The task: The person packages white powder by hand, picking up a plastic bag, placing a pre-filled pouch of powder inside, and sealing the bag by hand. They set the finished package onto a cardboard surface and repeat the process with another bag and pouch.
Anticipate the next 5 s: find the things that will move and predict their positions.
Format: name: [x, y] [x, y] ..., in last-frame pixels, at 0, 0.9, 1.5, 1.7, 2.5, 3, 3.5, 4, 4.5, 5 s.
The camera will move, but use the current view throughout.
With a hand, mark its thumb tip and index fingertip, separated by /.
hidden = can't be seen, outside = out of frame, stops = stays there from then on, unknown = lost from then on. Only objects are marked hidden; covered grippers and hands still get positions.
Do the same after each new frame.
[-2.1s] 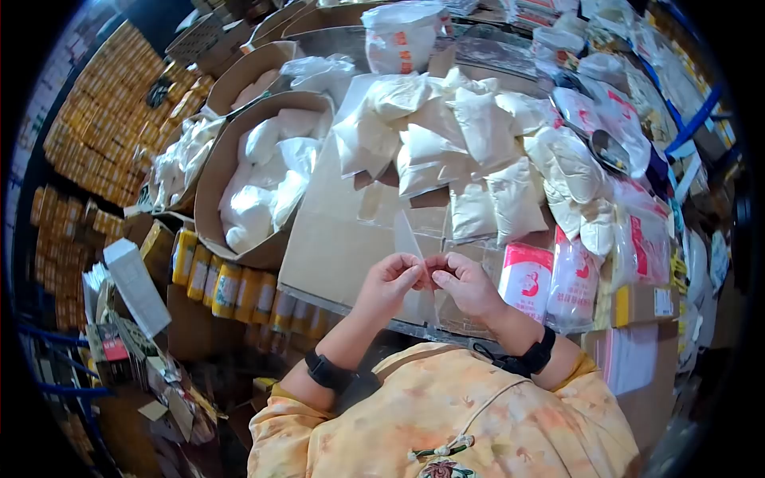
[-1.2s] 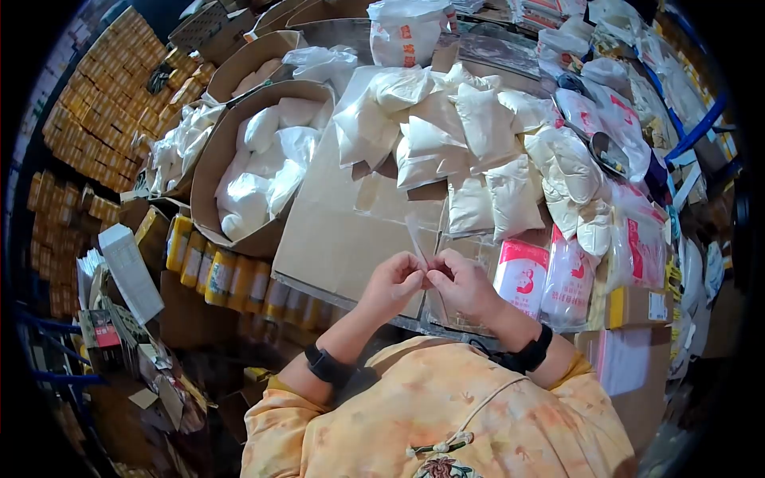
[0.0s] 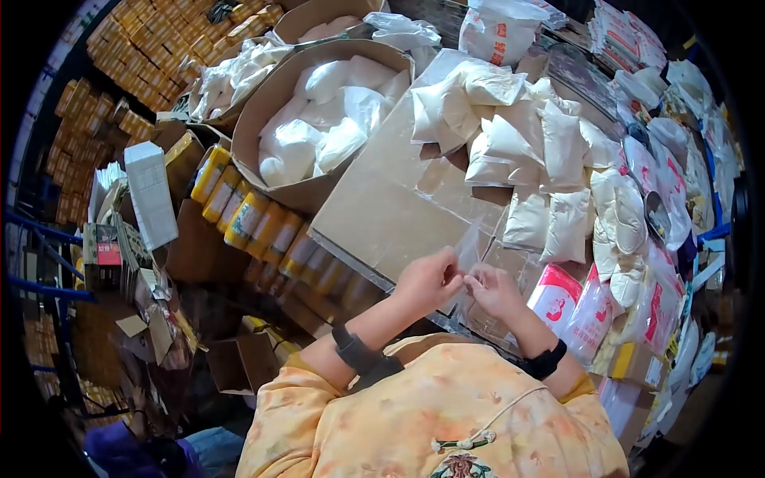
clear zip bag with red seal line: [467, 263] [414, 267] [445, 251] [463, 265] [486, 284] [444, 254] [363, 238] [348, 242] [351, 244] [369, 234]
pouch of white powder: [567, 226] [567, 226] [567, 226] [567, 226] [567, 226] [567, 226] [567, 226] [544, 243] [538, 252] [497, 270]
left hand: [462, 277]/[449, 270] [384, 237]/[386, 242] [422, 233]/[437, 242] [428, 239]/[439, 249] [430, 264]/[438, 250] [415, 231]/[418, 222] [343, 238]/[340, 238] [316, 235]/[313, 237] [334, 229]/[331, 233] [352, 223]/[349, 226]
right hand: [465, 281]/[471, 280] [519, 318]/[525, 306] [556, 339]/[557, 336] [549, 325]/[554, 310] [539, 283]/[538, 282] [503, 295]/[512, 269] [581, 251]/[590, 250] [558, 242]/[560, 250] [550, 253]/[548, 251] [516, 287]/[515, 285]

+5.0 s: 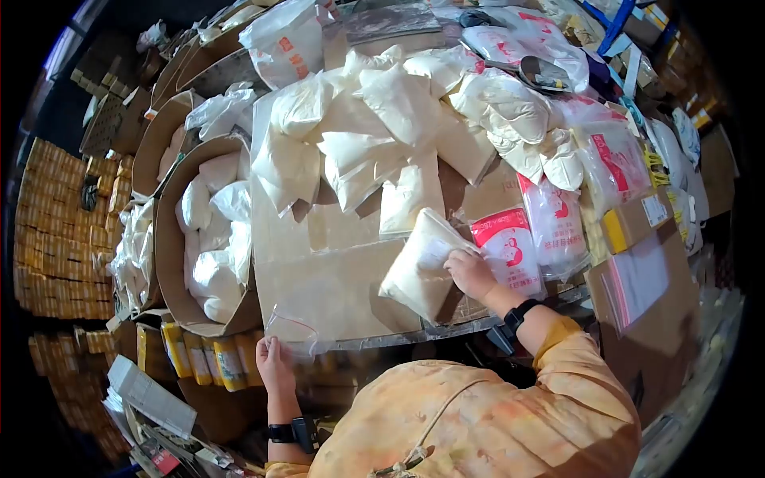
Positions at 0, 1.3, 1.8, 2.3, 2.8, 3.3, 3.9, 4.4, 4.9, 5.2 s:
clear zip bag with red seal line: [293, 335] [330, 278] [318, 269] [336, 255] [360, 246] [357, 241] [354, 239] [351, 259] [379, 327] [376, 325]
pouch of white powder: [426, 265] [393, 309] [383, 298] [379, 310] [390, 299] [379, 273] [373, 280] [369, 305] [392, 346] [378, 325]
left hand: [274, 338]/[274, 342] [318, 285]/[312, 290] [353, 289]/[342, 273] [380, 278]/[378, 275] [361, 297]/[356, 292] [338, 284]/[334, 281] [337, 278]/[332, 277] [336, 299]/[341, 301] [359, 352]/[361, 357] [329, 324]/[337, 330]
right hand: [453, 268]/[450, 268] [390, 311]/[392, 304] [382, 269]/[389, 259] [380, 293]/[378, 290] [399, 274]/[400, 273] [398, 253]/[396, 255] [390, 268]/[390, 261] [380, 285]/[377, 284] [400, 320]/[405, 325] [395, 301]/[392, 305]

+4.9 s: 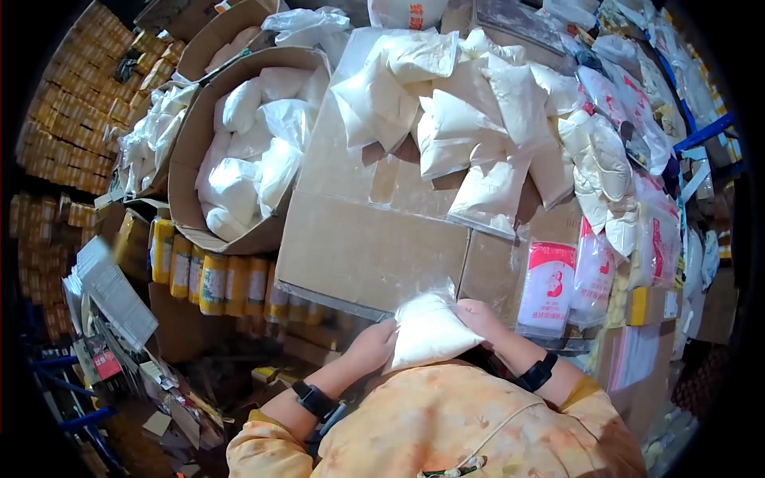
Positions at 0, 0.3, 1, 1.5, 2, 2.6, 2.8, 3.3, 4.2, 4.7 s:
clear zip bag with red seal line: [427, 311] [449, 311] [444, 294] [456, 294] [437, 292] [444, 300] [444, 294] [465, 300] [451, 293] [449, 294]
pouch of white powder: [430, 333] [447, 312] [445, 288] [458, 286] [438, 287] [445, 298] [445, 293] [465, 299] [451, 293] [446, 295]
left hand: [400, 331]/[395, 336] [404, 294]/[403, 302] [430, 289]/[440, 290] [417, 287]/[420, 284] [421, 295]/[428, 298] [431, 314]/[432, 313] [410, 299]/[410, 296] [426, 307]/[424, 297] unknown
right hand: [449, 310]/[449, 317] [475, 293]/[469, 295] [459, 263]/[451, 262] [486, 290]/[475, 284] [456, 290]/[454, 288] [460, 300]/[458, 310] [473, 298]/[474, 316] [492, 324]/[496, 314] [475, 325]/[473, 318] [479, 324]/[475, 319]

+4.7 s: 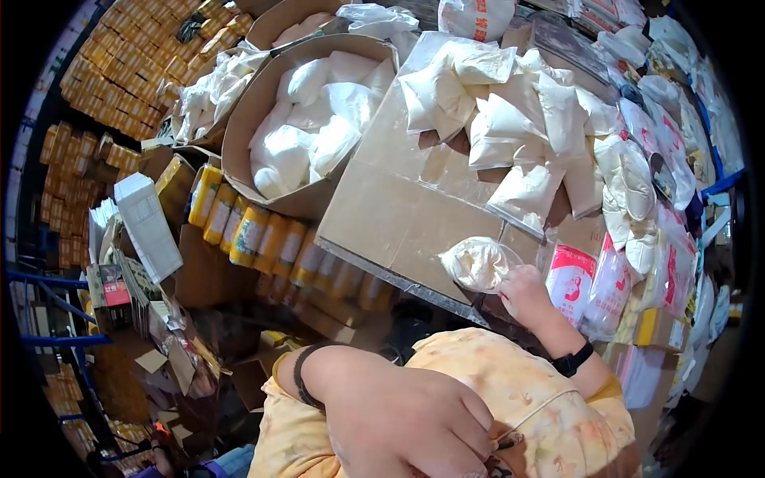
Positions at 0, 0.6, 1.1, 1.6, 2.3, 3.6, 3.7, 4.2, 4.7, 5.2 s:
clear zip bag with red seal line: [480, 264] [499, 266] [487, 265] [493, 265] [492, 261] [487, 265] [488, 265] [485, 257] [482, 258] [476, 258]
pouch of white powder: [478, 264] [499, 265] [488, 263] [494, 264] [493, 260] [488, 264] [488, 264] [485, 257] [482, 259] [476, 261]
left hand: outside [466, 264]/[475, 255] [456, 260]/[463, 256] [450, 256]/[450, 256] [488, 299]/[487, 291] [468, 277]/[483, 251] [468, 273]/[482, 253] [459, 251]/[469, 248] [455, 256]/[461, 256] [449, 245]/[455, 247]
right hand: [503, 297]/[500, 292] [529, 281]/[528, 277] [511, 287]/[508, 281] [525, 285]/[523, 286] [526, 256]/[529, 257] [494, 290]/[502, 254] [494, 286]/[500, 256] [508, 268]/[506, 257] [506, 265]/[502, 262] [505, 258]/[501, 258]

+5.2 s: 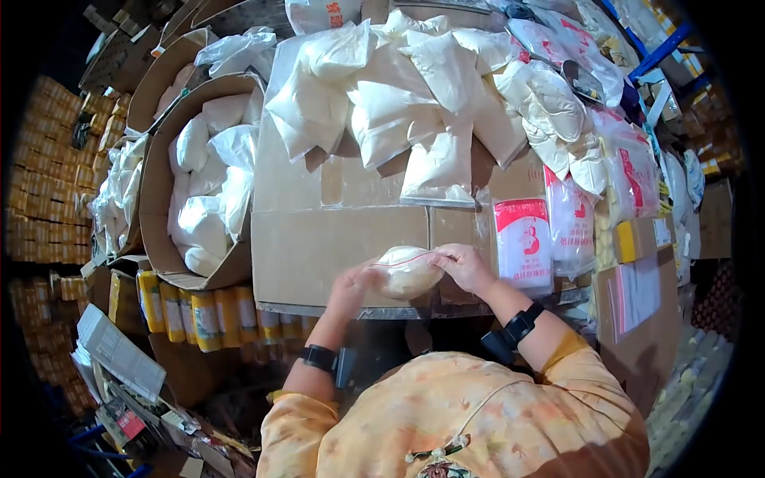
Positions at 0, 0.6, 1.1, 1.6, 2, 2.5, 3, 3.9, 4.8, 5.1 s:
clear zip bag with red seal line: [405, 270] [409, 270] [396, 276] [386, 286] [385, 286] [383, 289] [384, 286] [413, 273] [398, 277] [417, 279]
pouch of white powder: [406, 272] [411, 273] [400, 279] [388, 288] [386, 289] [384, 292] [385, 288] [413, 277] [395, 277] [415, 283]
left hand: [371, 270]/[379, 267] [368, 276]/[376, 275] [359, 276]/[361, 278] [360, 274]/[363, 276] [364, 273]/[365, 274] [363, 274]/[361, 275] [362, 272]/[362, 272] [359, 270]/[358, 273] [446, 271]/[445, 264] [399, 274]/[396, 274]
right hand: [435, 257]/[432, 257] [445, 247]/[439, 253] [391, 265]/[390, 246] [367, 274]/[373, 267] [364, 273]/[369, 266] [363, 277]/[369, 270] [378, 271]/[383, 264] [468, 252]/[467, 254] [456, 263]/[454, 257] [453, 258]/[453, 255]

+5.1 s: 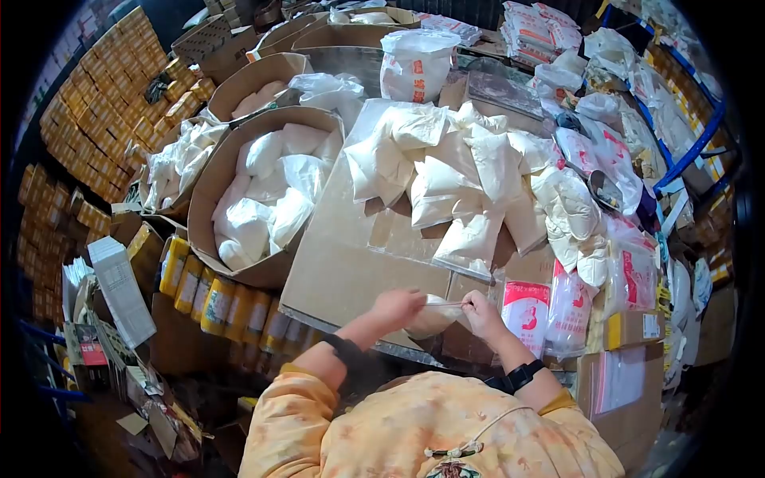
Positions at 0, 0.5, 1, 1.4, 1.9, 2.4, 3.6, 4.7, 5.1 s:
clear zip bag with red seal line: [433, 315] [424, 315] [433, 315] [309, 294] [234, 279] hidden hidden hidden hidden
pouch of white powder: [430, 318] [421, 315] [428, 316] [311, 307] [238, 287] hidden hidden hidden hidden
left hand: [420, 307]/[418, 307] [372, 310]/[370, 309] [413, 320]/[420, 296] [307, 297]/[323, 291] [233, 281]/[244, 279] [258, 260]/[269, 263] [302, 330]/[301, 335] [358, 340]/[355, 333] [402, 305]/[402, 299]
right hand: [465, 306]/[465, 304] [467, 304]/[466, 303] [437, 332]/[438, 315] [332, 307]/[330, 294] [362, 295]/[361, 283] [379, 290]/[382, 280] [450, 333]/[453, 325] [608, 388]/[609, 389] [606, 388]/[606, 388]

